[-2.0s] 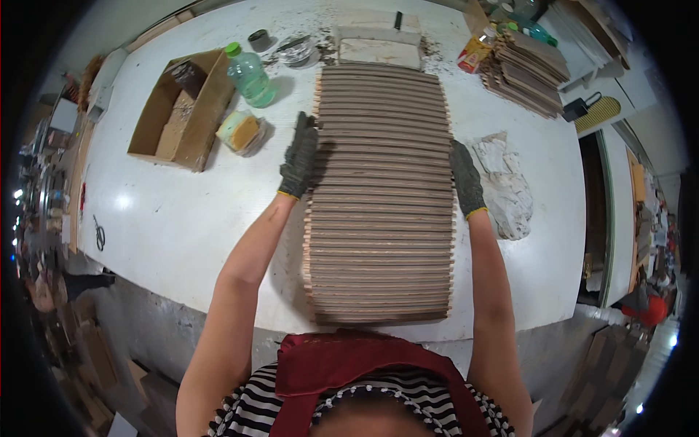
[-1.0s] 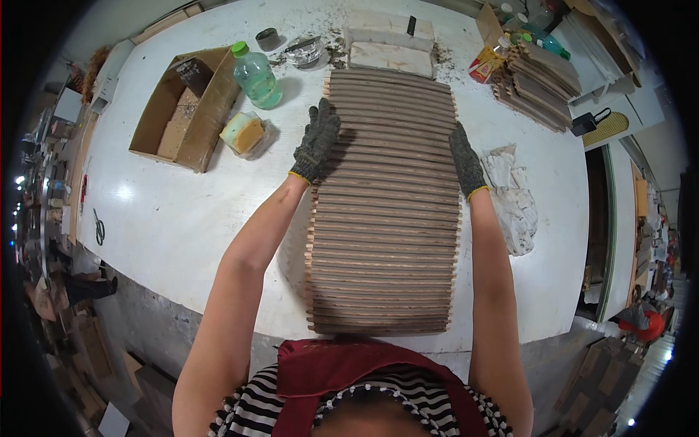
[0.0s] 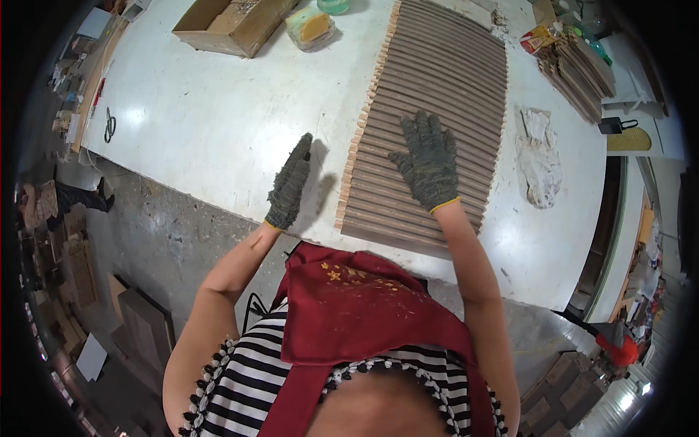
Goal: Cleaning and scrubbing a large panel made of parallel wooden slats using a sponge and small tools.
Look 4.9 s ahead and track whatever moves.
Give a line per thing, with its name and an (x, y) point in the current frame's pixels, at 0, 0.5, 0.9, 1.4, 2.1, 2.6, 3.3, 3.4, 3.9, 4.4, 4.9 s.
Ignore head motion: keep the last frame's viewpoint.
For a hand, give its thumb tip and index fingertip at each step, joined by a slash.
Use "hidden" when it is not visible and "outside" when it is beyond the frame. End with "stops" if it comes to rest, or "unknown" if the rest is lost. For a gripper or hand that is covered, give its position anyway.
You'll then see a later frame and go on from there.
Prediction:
stack of wooden slats: (434, 115) (429, 116) (432, 116) (432, 116) (423, 96) stops
yellow sponge with brown face: (309, 26) (309, 26) (309, 26) (309, 26) (299, 25) (286, 16) (196, 141) (191, 145) (149, 155) (164, 169) (183, 157)
open cardboard box: (232, 20) (232, 20) (232, 20) (232, 20) (232, 20) (232, 20) (232, 20) (232, 20) (241, 8) (210, 52) (196, 56)
brown foil-topped jar: outside outside outside outside outside outside outside outside outside outside (239, 23)
left hand: (320, 179)/(310, 144) (355, 237)/(342, 164) (354, 232)/(344, 163) (360, 234)/(347, 166) (318, 43)/(272, 20) (273, 24)/(260, 18) (200, 148)/(216, 121) (198, 149)/(209, 129) (166, 157)/(182, 133) (190, 169)/(194, 155) (207, 167)/(207, 148)
right hand: (396, 152)/(408, 117) (472, 225)/(482, 208) (467, 224)/(483, 205) (404, 195)/(422, 164) (444, 214)/(456, 188) (445, 189)/(459, 164) (319, 173)/(303, 147) (277, 151)/(263, 118) (239, 40)/(247, 23) (202, 106)/(208, 91) (218, 11)/outside

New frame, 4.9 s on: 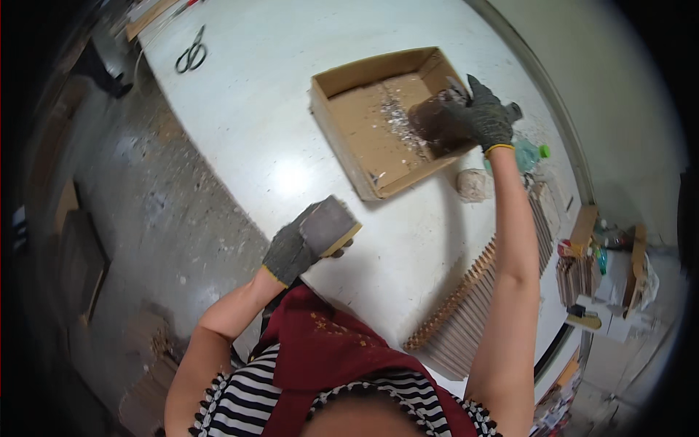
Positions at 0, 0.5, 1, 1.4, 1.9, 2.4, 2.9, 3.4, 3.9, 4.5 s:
yellow sponge with brown face: (330, 226) (328, 213) (329, 218) (364, 218) (429, 175) (428, 152) (427, 160) (446, 145) (448, 123) (444, 120)
brown foil-topped jar: (440, 115) (476, 99) (376, 124) stops
flat metal scraper blade: hidden (513, 72) (381, 94) (382, 98) (469, 117) hidden hidden hidden (461, 116) (462, 127)
left hand: (339, 247)/(341, 219) (322, 236)/(327, 207) (328, 253)/(329, 204) (355, 252)/(358, 190) (408, 202)/(421, 148) (414, 176)/(411, 137) (410, 174)/(414, 138) (438, 169)/(429, 130) (441, 144)/(431, 114) (441, 141)/(429, 115)
right hand: (449, 95)/(469, 80) (492, 92)/(509, 69) (378, 123)/(399, 81) (403, 116)/(411, 110) (493, 128)/(487, 126) (447, 105)/(449, 104) (443, 105)/(446, 106) (446, 103)/(446, 104) (465, 116)/(465, 114) (480, 145)/(474, 140)

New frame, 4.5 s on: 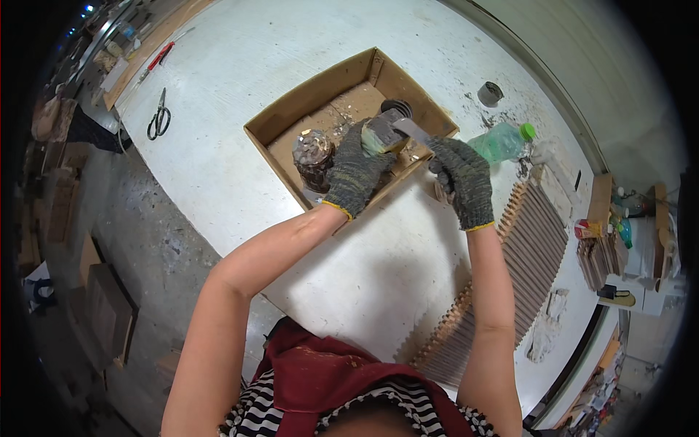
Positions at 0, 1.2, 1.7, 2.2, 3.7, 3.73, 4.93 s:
yellow sponge with brown face: (384, 131) (395, 134) (395, 132) (402, 137) (401, 133) stops
left hand: (394, 153)/(377, 127) (391, 153)/(380, 122) (400, 158)/(391, 126) stops
right hand: (438, 146)/(432, 141) (432, 153)/(428, 147) (443, 162)/(435, 142) (443, 158)/(436, 145) (409, 154)/(411, 144) (410, 155)/(411, 144) (440, 145)/(447, 127)

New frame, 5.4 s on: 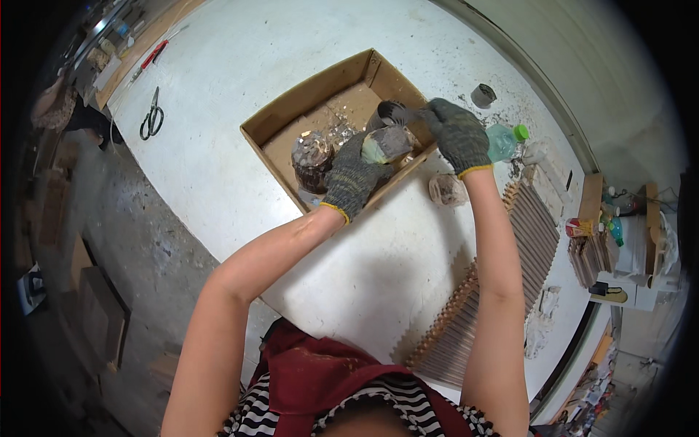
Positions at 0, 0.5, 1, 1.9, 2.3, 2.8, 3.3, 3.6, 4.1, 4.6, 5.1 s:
flat metal scraper blade: (408, 114) hidden hidden (393, 113) (408, 118) (405, 138) (400, 145) (424, 131) (421, 137) (415, 150) (412, 150)
left hand: (393, 165)/(374, 136) (386, 167)/(369, 145) (386, 164)/(370, 143) (388, 168)/(372, 140) (394, 155)/(376, 126) (392, 154)/(375, 127) (388, 152)/(379, 124) (391, 154)/(381, 123) (394, 155)/(384, 126) (398, 160)/(390, 137) (401, 161)/(390, 135)
right hand: (424, 113)/(430, 110) (397, 120)/(394, 117) (392, 112)/(395, 111) (405, 112)/(407, 110) (420, 125)/(426, 120) (429, 153)/(425, 150) (425, 164)/(421, 160) (439, 150)/(436, 146) (437, 153)/(433, 149) (439, 166)/(435, 162) (437, 165)/(434, 161)

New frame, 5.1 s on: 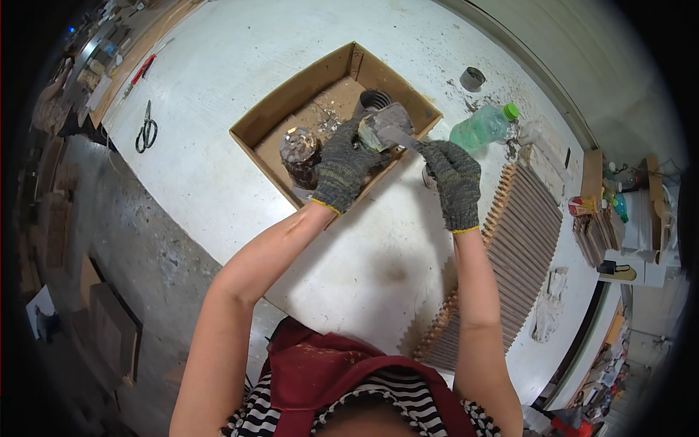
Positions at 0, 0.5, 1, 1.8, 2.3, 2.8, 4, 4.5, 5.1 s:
yellow sponge with brown face: (384, 128) (385, 129) (388, 130) (388, 130) (376, 126) (371, 139) (364, 121) (374, 122) (380, 125)
flat metal scraper blade: (401, 138) (395, 134) (403, 141) (423, 116) (426, 109) hidden (395, 118) (387, 131) (398, 128)
left hand: (391, 150)/(378, 125) (395, 154)/(377, 129) (388, 149)/(375, 118) (383, 148)/(374, 120) (383, 149)/(372, 128) (374, 157)/(361, 136) (378, 141)/(361, 122) (382, 145)/(369, 124) (380, 142)/(366, 116)
right hand: (428, 151)/(424, 147) (427, 169)/(415, 152) (427, 154)/(423, 147) (438, 140)/(438, 131) (445, 126)/(442, 122) (382, 97)/(387, 97) (419, 137)/(419, 125) (415, 141)/(410, 140) (419, 140)/(414, 136)

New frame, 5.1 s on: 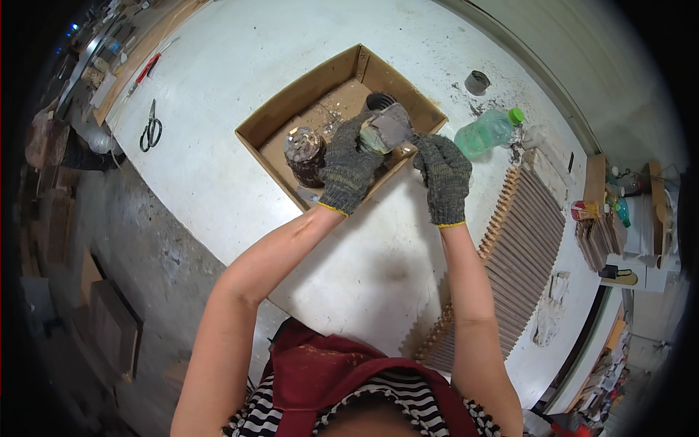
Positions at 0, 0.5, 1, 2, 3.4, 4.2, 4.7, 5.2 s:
yellow sponge with brown face: (386, 128) (388, 129) (386, 130) (388, 132) (395, 132) stops
flat metal scraper blade: (404, 131) (400, 137) (420, 125) (417, 134) (427, 133) (440, 136) (422, 155) (425, 137)
left hand: (385, 145)/(372, 118) (384, 145)/(372, 117) (386, 149)/(374, 122) (384, 149)/(371, 118) (395, 155)/(386, 130) (402, 157)/(398, 135) (398, 156)/(390, 132) (394, 154)/(382, 118)
right hand: (425, 143)/(419, 139) (426, 151)/(420, 144) (444, 147)/(437, 142) (439, 154)/(434, 148) (449, 153)/(444, 145) (459, 157)/(456, 148) (440, 186)/(438, 172) (448, 160)/(445, 151)

